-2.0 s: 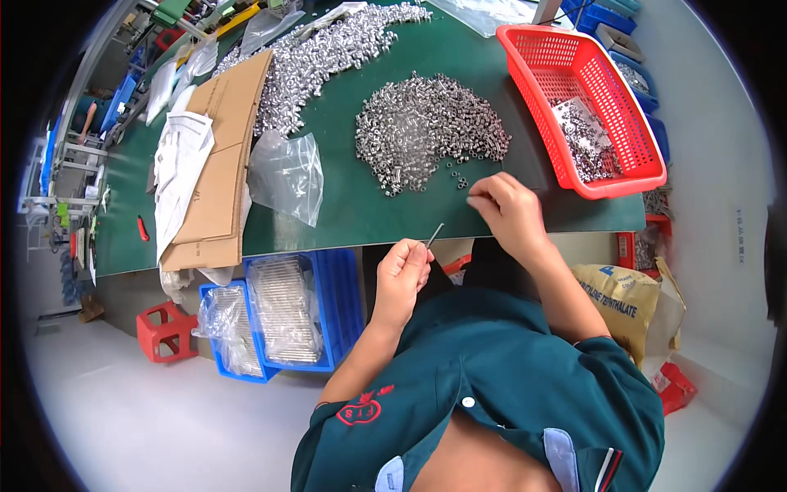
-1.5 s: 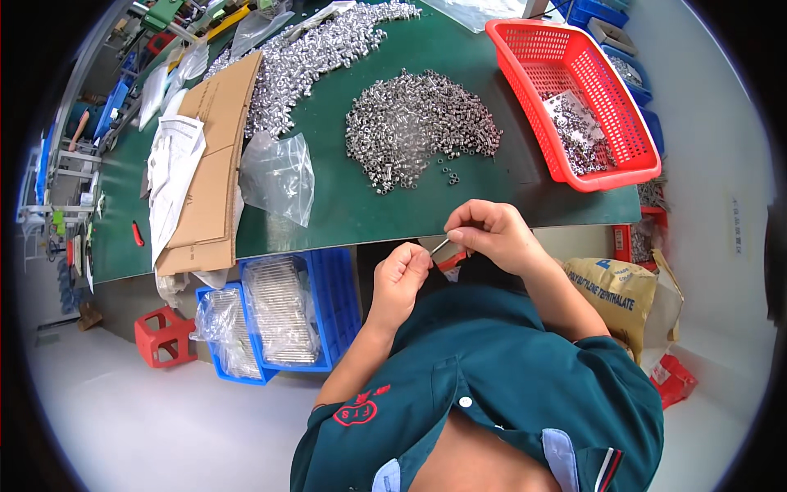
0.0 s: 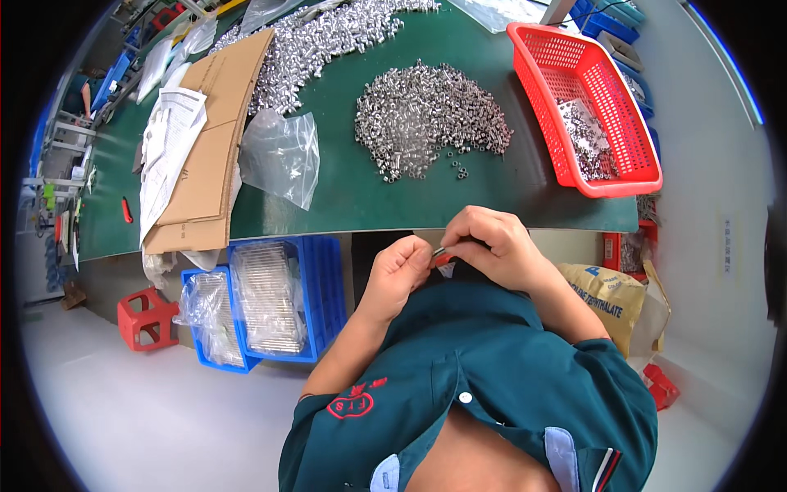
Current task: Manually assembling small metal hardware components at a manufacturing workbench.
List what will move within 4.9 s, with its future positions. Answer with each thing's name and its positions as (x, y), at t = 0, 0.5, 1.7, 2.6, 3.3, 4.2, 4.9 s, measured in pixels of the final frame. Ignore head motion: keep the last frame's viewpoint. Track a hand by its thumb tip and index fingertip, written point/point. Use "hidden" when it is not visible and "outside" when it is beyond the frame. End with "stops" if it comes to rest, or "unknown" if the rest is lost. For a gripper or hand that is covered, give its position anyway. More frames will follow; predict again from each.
thin metal rod: (438, 252) (436, 232) (443, 230) (450, 236) (441, 233) hidden (438, 237)
small metal ring: hidden hidden (497, 179) (452, 235) hidden hidden hidden
right hand: (458, 244)/(455, 234) (480, 195)/(476, 180) (502, 180)/(497, 178) (457, 237)/(455, 229) (483, 198)/(484, 192) (540, 208)/(531, 183) (553, 209)/(555, 199)

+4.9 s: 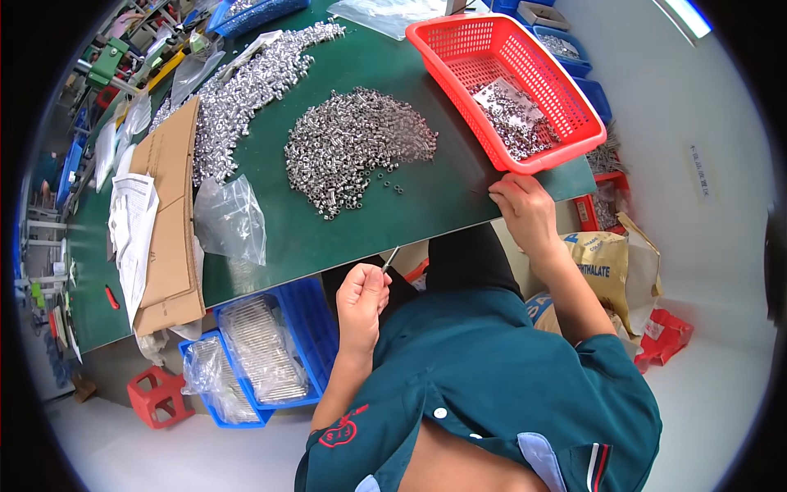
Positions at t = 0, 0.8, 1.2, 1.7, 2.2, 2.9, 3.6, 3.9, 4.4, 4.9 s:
thin metal rod: (389, 260) (395, 261) (396, 257) (404, 252) (377, 265) (386, 262) (393, 267) (393, 258) (383, 253) (384, 252)
small metal ring: hidden hidden hidden hidden hidden (393, 249) (402, 258) (387, 268) hidden hidden
small metal ring: hidden hidden hidden hidden hidden (390, 190) (390, 190) (390, 190) (390, 190) (387, 241)
left hand: (376, 268)/(386, 282) (383, 270)/(391, 282) (383, 265)/(390, 279) (392, 261)/(401, 274) (365, 276)/(377, 287) (372, 270)/(382, 282) (378, 272)/(385, 288) (377, 267)/(387, 282) (369, 264)/(379, 279) (370, 262)/(381, 277)
right hand: (499, 197)/(498, 186) (498, 227)/(492, 213) (534, 221)/(529, 212) (625, 165)/(627, 153) (406, 195)/(410, 184) (394, 243)/(395, 242) (406, 255)/(403, 252) (396, 264)/(395, 256) (406, 195)/(407, 181) (394, 236)/(393, 234)

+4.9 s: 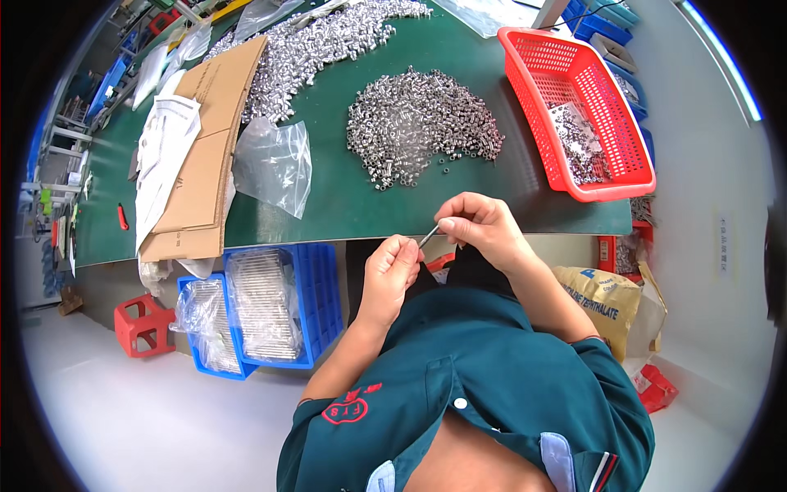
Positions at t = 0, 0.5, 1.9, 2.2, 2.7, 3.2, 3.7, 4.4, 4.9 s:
thin metal rod: (428, 236) (435, 242) (433, 241) (438, 244) (438, 250) (434, 243) (433, 242) (431, 241) (428, 246)
small metal ring: (439, 225) (424, 250) hidden hidden hidden hidden hidden hidden hidden
small metal ring: hidden hidden (474, 196) (474, 196) (474, 196) (472, 197) (445, 231) (444, 229) (438, 239)
left hand: (412, 242)/(417, 259) (414, 244)/(419, 262) (416, 246)/(422, 263) (421, 247)/(426, 264) (425, 251)/(424, 266) (415, 247)/(420, 264) unknown
right hand: (443, 223)/(441, 220) (437, 249)/(433, 239) (484, 209)/(486, 203) (455, 234)/(452, 232) (451, 252)/(451, 244) (482, 202)/(483, 193) (450, 232)/(448, 226) (446, 235)/(449, 228) (445, 236)/(445, 232)

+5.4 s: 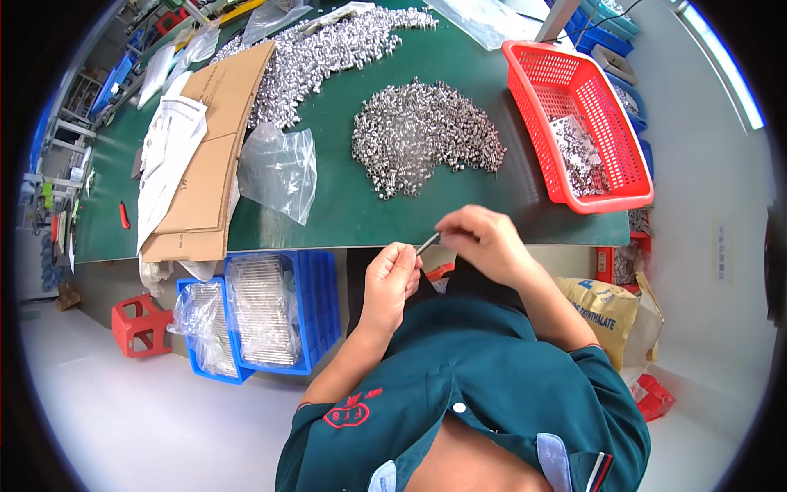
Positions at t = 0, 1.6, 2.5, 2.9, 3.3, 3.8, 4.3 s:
thin metal rod: (427, 244) (423, 247) (433, 251) (444, 252) (529, 189) (552, 143) (418, 210)
small metal ring: hidden (465, 185) (444, 243) (457, 247) hidden hidden hidden
left hand: (411, 249)/(416, 267) (408, 251)/(414, 268) (416, 251)/(423, 268) (429, 252)/(427, 267) (510, 185)/(503, 209) (538, 134)/(525, 160) (401, 218)/(409, 235)
right hand: (453, 235)/(449, 223) (474, 191)/(478, 186) (450, 243)/(449, 234) (461, 249)/(465, 239) (541, 202)/(550, 180) (594, 153)/(597, 140) (482, 204)/(484, 190)

